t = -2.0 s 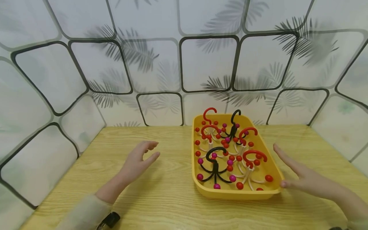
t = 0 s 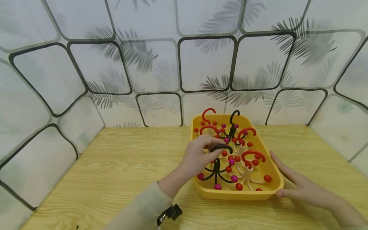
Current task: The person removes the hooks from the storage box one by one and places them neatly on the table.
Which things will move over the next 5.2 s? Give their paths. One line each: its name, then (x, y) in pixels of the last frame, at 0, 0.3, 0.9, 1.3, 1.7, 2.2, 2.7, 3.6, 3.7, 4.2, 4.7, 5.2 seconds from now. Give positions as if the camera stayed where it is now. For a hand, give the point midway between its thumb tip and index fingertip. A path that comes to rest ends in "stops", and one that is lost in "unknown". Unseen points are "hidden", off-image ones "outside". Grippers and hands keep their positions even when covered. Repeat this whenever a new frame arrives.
black hook hanger with magenta balls: (217, 164) (217, 159) (188, 142) (173, 131) (173, 126) (176, 124) stops
left hand: (224, 148) (223, 140) (192, 119) (176, 109) (174, 107) (175, 107) (178, 110) (201, 120) (204, 125) (208, 134) (208, 135) (207, 126)

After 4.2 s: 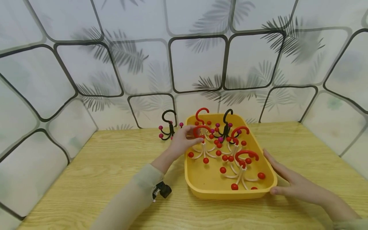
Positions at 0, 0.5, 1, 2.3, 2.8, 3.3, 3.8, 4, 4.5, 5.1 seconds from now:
red and cream hook hanger: (204, 142) (204, 142) (203, 134) (143, 128) (140, 128) (142, 128) stops
left hand: (202, 134) (201, 135) (200, 126) (140, 119) (137, 120) (138, 120) (139, 119) (137, 113) (169, 106) (222, 135)

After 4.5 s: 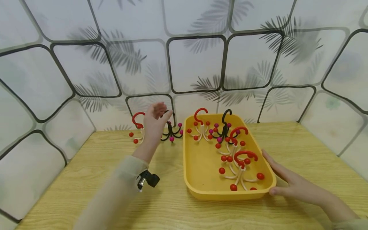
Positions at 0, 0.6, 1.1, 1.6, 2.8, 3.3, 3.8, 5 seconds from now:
red and cream hook hanger: (241, 169) (241, 169) (241, 169) (242, 169) (228, 151) (176, 144) (143, 144) (137, 147)
left hand: (168, 107) (221, 136) (240, 158) (246, 167) (226, 145) (174, 137) (142, 138) (134, 140)

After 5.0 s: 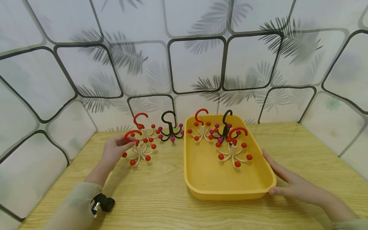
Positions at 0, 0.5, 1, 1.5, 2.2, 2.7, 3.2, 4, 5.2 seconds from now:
red and cream hook hanger: (202, 127) (202, 127) (202, 127) (202, 127) (202, 127) (202, 127) (203, 126) (203, 121) (158, 133)
left hand: (136, 140) (136, 139) (137, 122) (165, 117) (191, 117) (198, 115) (200, 118) (197, 110) (154, 123)

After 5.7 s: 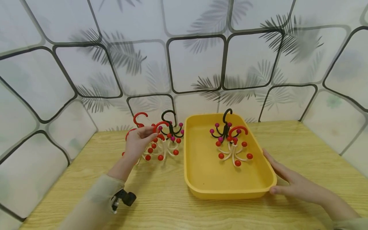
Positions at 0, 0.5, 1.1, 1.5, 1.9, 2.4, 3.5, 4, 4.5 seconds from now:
left hand: (157, 131) (160, 133) (161, 135) (162, 125) (182, 120) (217, 130) (233, 138) stops

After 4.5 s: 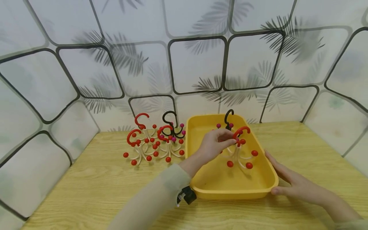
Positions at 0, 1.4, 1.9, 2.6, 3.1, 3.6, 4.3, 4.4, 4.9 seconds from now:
red and cream hook hanger: (239, 147) (155, 159) (138, 164) stops
left hand: (236, 139) (147, 152) (131, 156) (129, 158) (130, 157) (131, 140) (188, 129) (195, 128) (218, 116)

